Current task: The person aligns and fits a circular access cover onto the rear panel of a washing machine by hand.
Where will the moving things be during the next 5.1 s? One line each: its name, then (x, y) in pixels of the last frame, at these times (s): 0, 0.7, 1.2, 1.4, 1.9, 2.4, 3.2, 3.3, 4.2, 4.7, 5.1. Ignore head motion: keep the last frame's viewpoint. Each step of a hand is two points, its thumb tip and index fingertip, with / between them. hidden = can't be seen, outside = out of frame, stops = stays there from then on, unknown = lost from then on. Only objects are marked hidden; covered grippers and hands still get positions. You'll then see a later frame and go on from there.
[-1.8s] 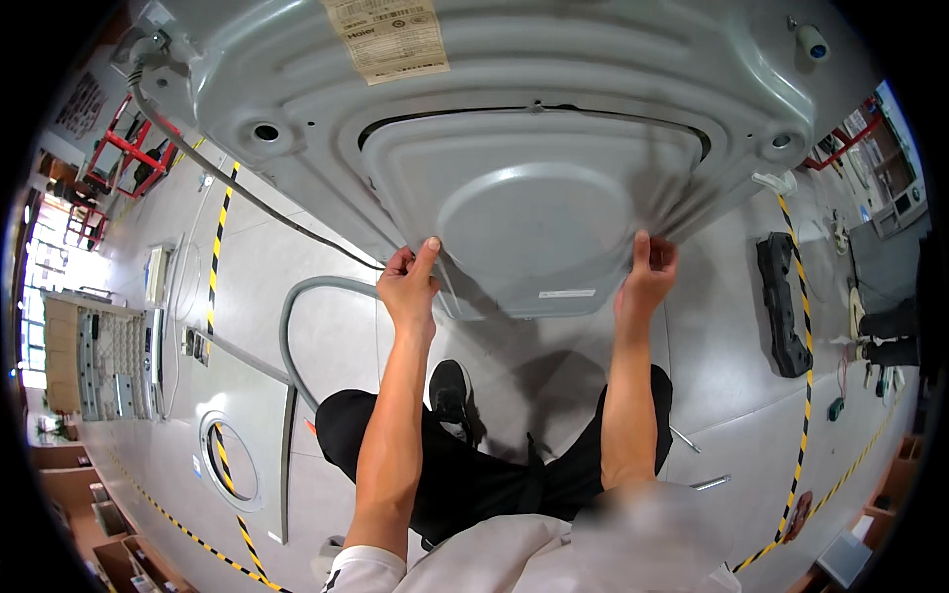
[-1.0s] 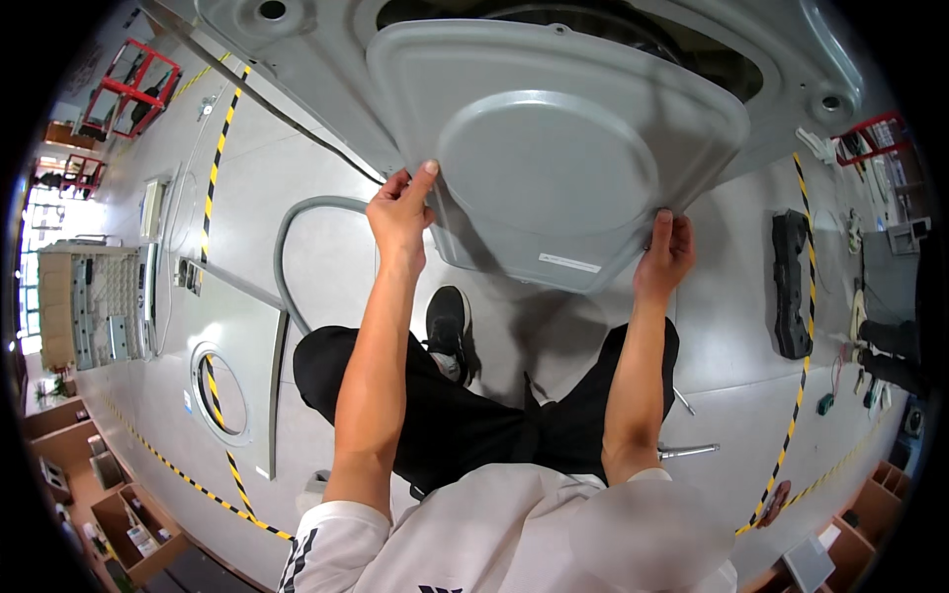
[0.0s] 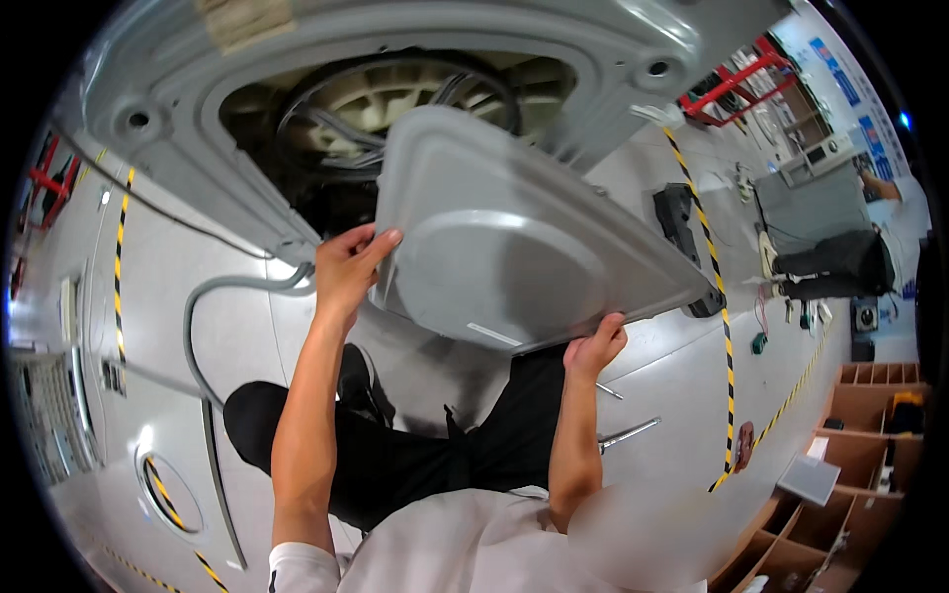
gray metal access cover: (512, 245) (582, 261) (595, 239) (585, 231) (572, 231) (591, 255) (575, 379) (578, 383) (586, 375) (582, 371) (559, 369)
left hand: (397, 232)/(392, 235) (226, 236)/(255, 234) (414, 309)/(411, 275) (435, 302)/(430, 293) (421, 291)/(418, 288) (416, 303)/(420, 287) (429, 322)/(425, 303) (428, 326)/(428, 306) (372, 287)/(391, 283) (386, 278)/(398, 278) (412, 298)/(423, 297)
right hand: (619, 310)/(603, 304) (673, 316)/(660, 286) (646, 310)/(621, 287) (637, 311)/(612, 288) (628, 309)/(606, 287) (618, 289)/(600, 266) (637, 274)/(639, 273) (640, 275)/(642, 272) (673, 283)/(669, 277) (675, 285)/(672, 278) unknown

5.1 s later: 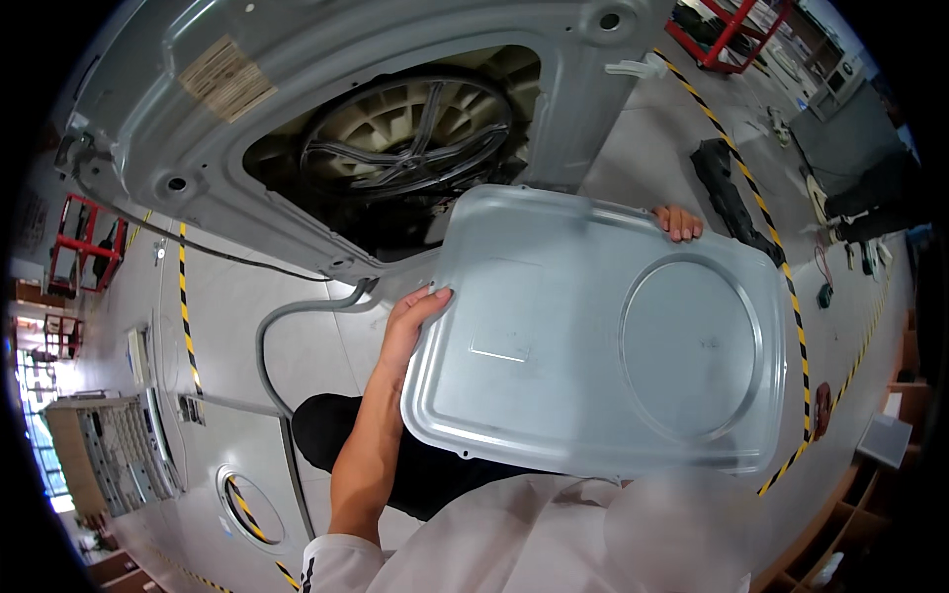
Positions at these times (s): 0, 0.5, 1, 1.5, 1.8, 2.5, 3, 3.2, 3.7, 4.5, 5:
gray metal access cover: (601, 338) (590, 332) (526, 302) (446, 298) (436, 311) (469, 330) (475, 248) (452, 237) (431, 211) (427, 197) (429, 194)
left hand: (446, 289)/(460, 288) (453, 300)/(470, 302) (393, 320)/(416, 298) (356, 344)/(363, 315) (374, 355)/(386, 332) (393, 364)/(413, 337) (304, 285)/(346, 290) (335, 275)/(353, 286) (336, 250)/(346, 275) (317, 238)/(335, 243) (324, 230)/(340, 234)

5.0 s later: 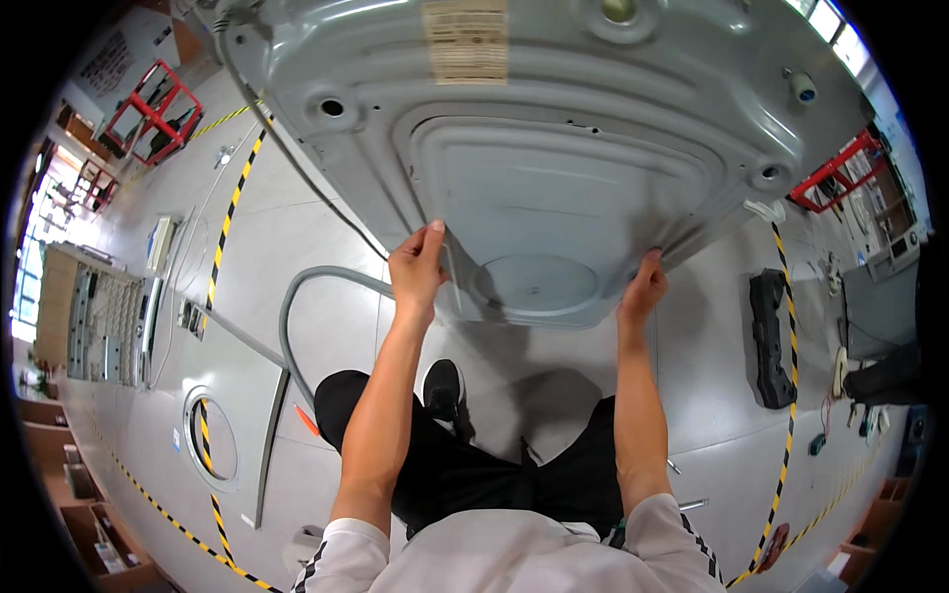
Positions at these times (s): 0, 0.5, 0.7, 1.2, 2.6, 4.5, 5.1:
gray metal access cover: (546, 234) (547, 233) (550, 233) (550, 233) (541, 212) (539, 312) (557, 337)
left hand: (437, 222)/(446, 232) (433, 225)/(441, 235) (439, 223)/(447, 233) (433, 219)/(440, 233) (425, 205)/(430, 208) (449, 317)/(444, 318) (480, 328)/(472, 333)
right hand: (654, 250)/(640, 279) (654, 248)/(637, 274) (658, 253)/(639, 279) (657, 253)/(639, 276) (642, 234)/(638, 268) (632, 312)/(627, 318) (650, 341)/(639, 340)

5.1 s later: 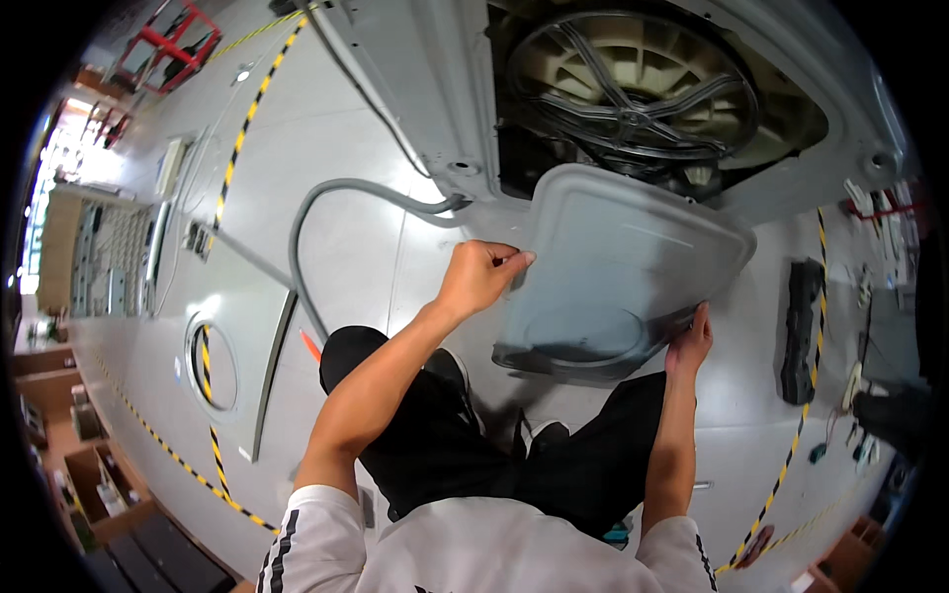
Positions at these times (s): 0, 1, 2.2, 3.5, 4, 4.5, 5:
gray metal access cover: (611, 282) (639, 200) (671, 181) (679, 190) (661, 213) (642, 233) (656, 237)
left hand: (529, 258)/(517, 263) (523, 173)/(515, 185) (563, 111)/(541, 121) (545, 97)/(530, 116) (533, 90)/(517, 108) (528, 86)/(521, 101) (565, 108)/(531, 125)
right hand: (705, 306)/(692, 302) (775, 248)/(760, 231) (786, 223)/(765, 228) (783, 229)/(764, 255) (781, 242)/(757, 262) (790, 236)/(771, 241) (802, 241)/(784, 228)

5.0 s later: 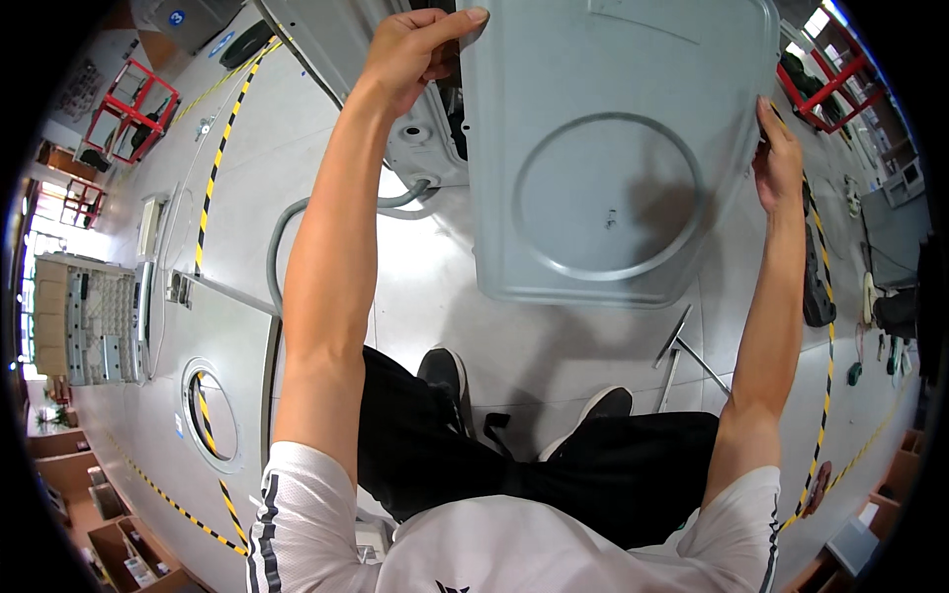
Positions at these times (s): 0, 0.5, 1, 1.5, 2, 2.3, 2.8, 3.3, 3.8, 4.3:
gray metal access cover: (615, 126) (679, 120) (758, 283) (723, 283) (748, 255) (747, 186) (606, 194) (583, 213) (568, 187) (583, 57)
left hand: (479, 14)/(454, 39) (568, 78)/(513, 88) (681, 202)/(648, 185) (640, 135)/(616, 139) (628, 122)/(612, 157) (563, 57)/(543, 97) (569, 116)/(489, 87) (589, 149)/(526, 97) (625, 116)/(561, 74) outside
right hand: (762, 99)/(743, 102) (804, 137)/(769, 123) (793, 132)/(757, 110) (703, 66)/(665, 59) (713, 70)/(677, 62) (824, 147)/(785, 114) (815, 246)/(773, 208) (805, 181)/(769, 142) (647, 164)/(679, 179) (721, 109)/(717, 136)

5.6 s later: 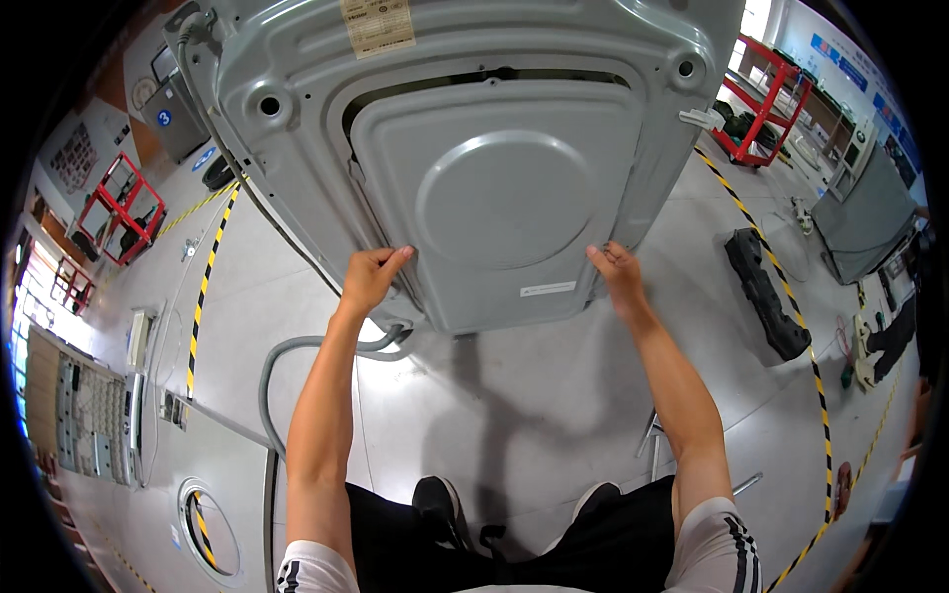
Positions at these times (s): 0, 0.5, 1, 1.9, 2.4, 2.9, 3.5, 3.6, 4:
gray metal access cover: (501, 215) (505, 202) (501, 202) (493, 203) (493, 202) (489, 202) (486, 196) stops
left hand: (410, 248)/(391, 274) (411, 240)/(395, 265) (409, 232)/(398, 252) (403, 236)/(384, 266) (402, 233)/(384, 263) (400, 233)/(384, 259) (394, 230)/(373, 260) stops
right hand: (591, 249)/(601, 262) (590, 237)/(600, 252) (589, 236)/(592, 242) (585, 237)/(583, 238) (586, 238)/(583, 236) (583, 237)/(582, 235) (576, 237)/(585, 234) stops

